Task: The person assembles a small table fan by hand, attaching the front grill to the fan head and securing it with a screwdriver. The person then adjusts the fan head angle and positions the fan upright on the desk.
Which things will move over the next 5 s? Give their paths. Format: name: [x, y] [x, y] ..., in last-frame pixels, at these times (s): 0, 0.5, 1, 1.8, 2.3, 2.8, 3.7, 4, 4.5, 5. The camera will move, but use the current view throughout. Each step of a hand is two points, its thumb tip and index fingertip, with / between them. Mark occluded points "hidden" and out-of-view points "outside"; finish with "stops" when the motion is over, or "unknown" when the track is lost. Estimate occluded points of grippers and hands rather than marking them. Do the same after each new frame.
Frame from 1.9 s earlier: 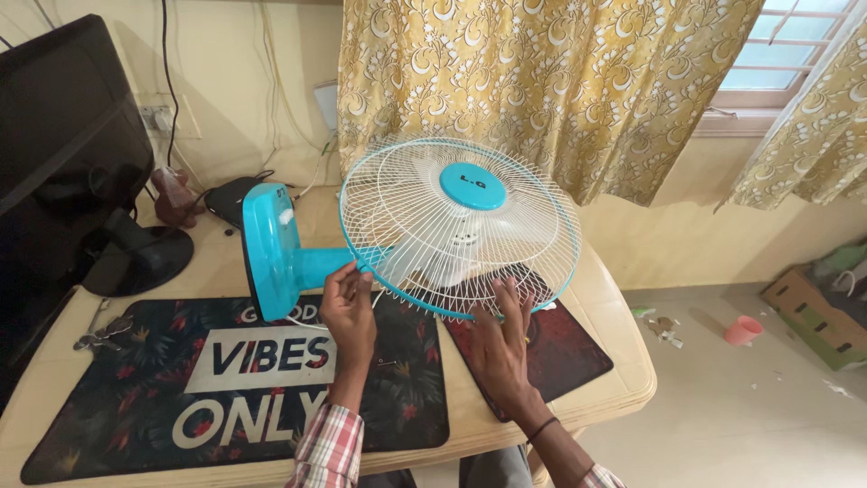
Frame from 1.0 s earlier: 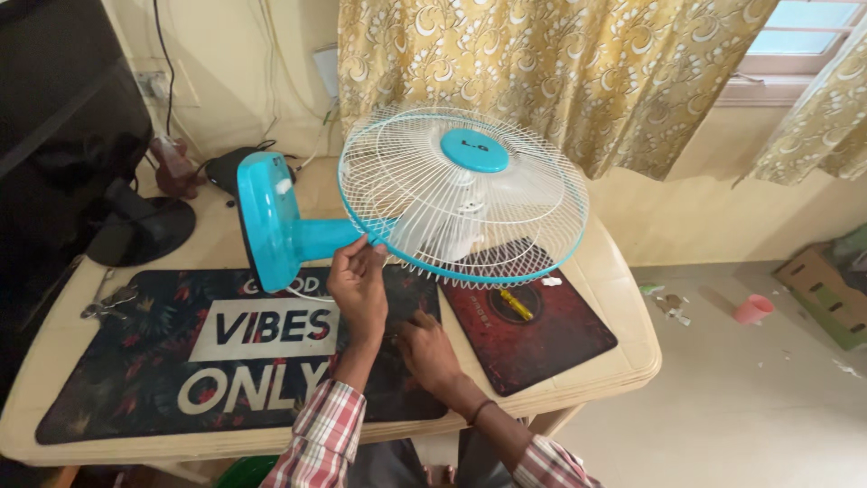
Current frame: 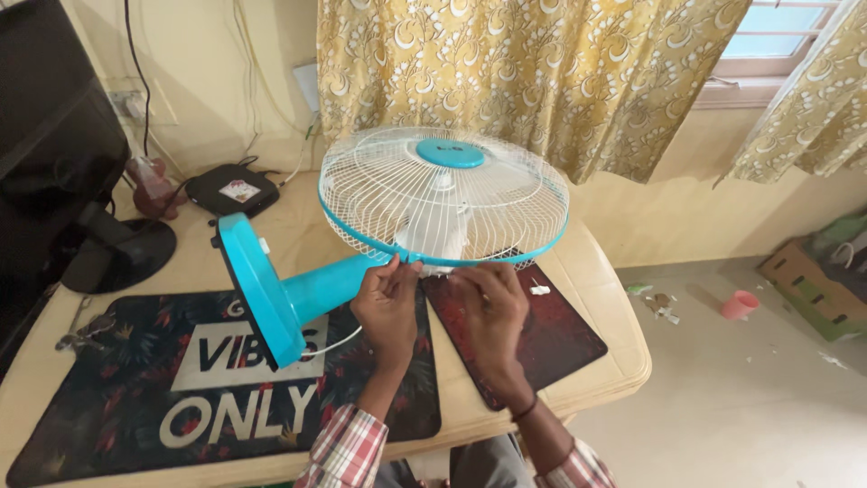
small metal screw: [446, 275] [422, 269] [418, 266] [415, 269] hidden hidden hidden hidden hidden hidden
right hand: [459, 279]/[459, 271] [435, 274]/[435, 264] [431, 269]/[431, 253] [426, 276]/[430, 265] [425, 279]/[424, 263] [414, 276]/[415, 267] [417, 277]/[389, 253] [407, 283]/[392, 260] [407, 278]/[398, 264] [425, 282]/[395, 265]

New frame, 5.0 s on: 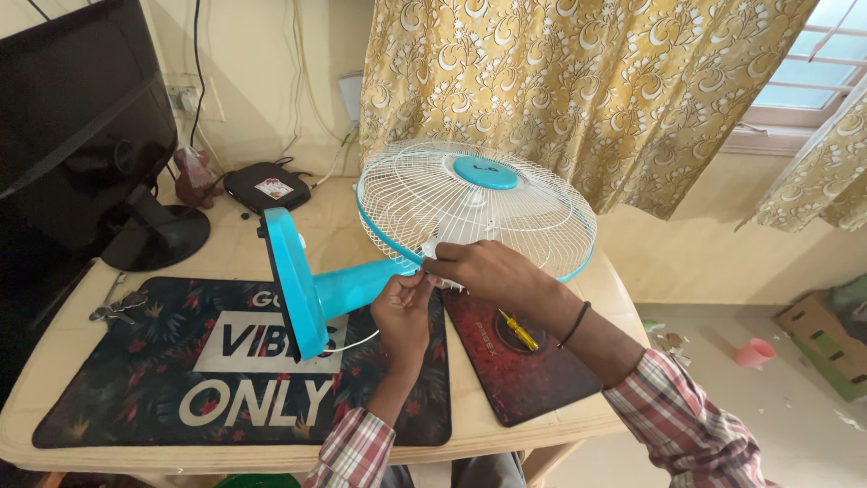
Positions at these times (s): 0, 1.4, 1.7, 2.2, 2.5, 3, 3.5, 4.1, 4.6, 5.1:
left hand: [431, 278]/[427, 278] [402, 331]/[399, 320] [390, 353]/[392, 345] [381, 353]/[384, 347] [409, 344]/[406, 335] [437, 278]/[420, 277] [445, 282]/[435, 279] [445, 285]/[433, 270] [448, 286]/[436, 275] [441, 280]/[428, 272]
right hand: [455, 286]/[427, 267] [452, 286]/[426, 270] [451, 291]/[425, 270] [449, 290]/[424, 271] [468, 295]/[432, 274] [487, 293]/[449, 271] stops

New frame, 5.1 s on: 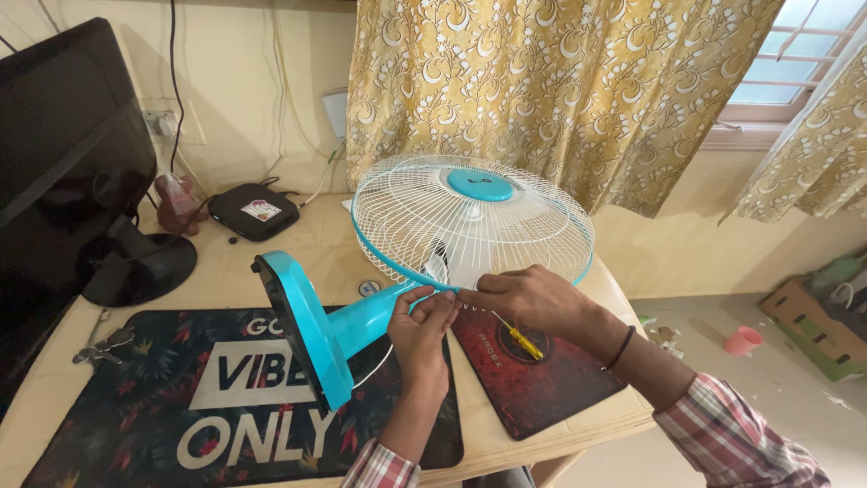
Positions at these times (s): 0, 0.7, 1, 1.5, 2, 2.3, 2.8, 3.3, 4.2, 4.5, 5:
left hand: [446, 298]/[433, 291] [450, 298]/[456, 303] [450, 300]/[458, 304] [443, 295]/[452, 306] [449, 297]/[456, 305] [449, 299]/[455, 303] [452, 301]/[451, 297] [449, 304]/[452, 304] [447, 299]/[438, 294] [446, 301]/[442, 294] [447, 298]/[451, 297]

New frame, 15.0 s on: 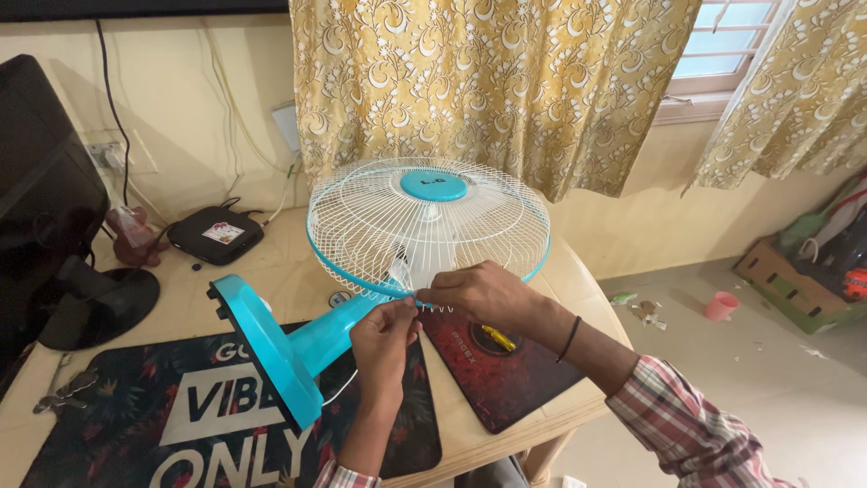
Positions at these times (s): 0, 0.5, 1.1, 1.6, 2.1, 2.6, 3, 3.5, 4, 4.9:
left hand: [410, 303]/[415, 306] [411, 302]/[416, 306] [401, 296]/[411, 310] [408, 292]/[413, 308] [406, 299]/[412, 301] [403, 292]/[429, 303] [403, 296]/[429, 308] [407, 298]/[398, 299] [408, 294]/[405, 295] [410, 303]/[433, 280]
right hand: [456, 307]/[419, 293] [456, 307]/[418, 293] [455, 306]/[418, 293] [452, 311]/[422, 291] [450, 307]/[428, 286] [437, 295]/[435, 253] [435, 301]/[440, 251] [438, 303]/[451, 284] [444, 301]/[438, 293] [443, 302]/[441, 292]

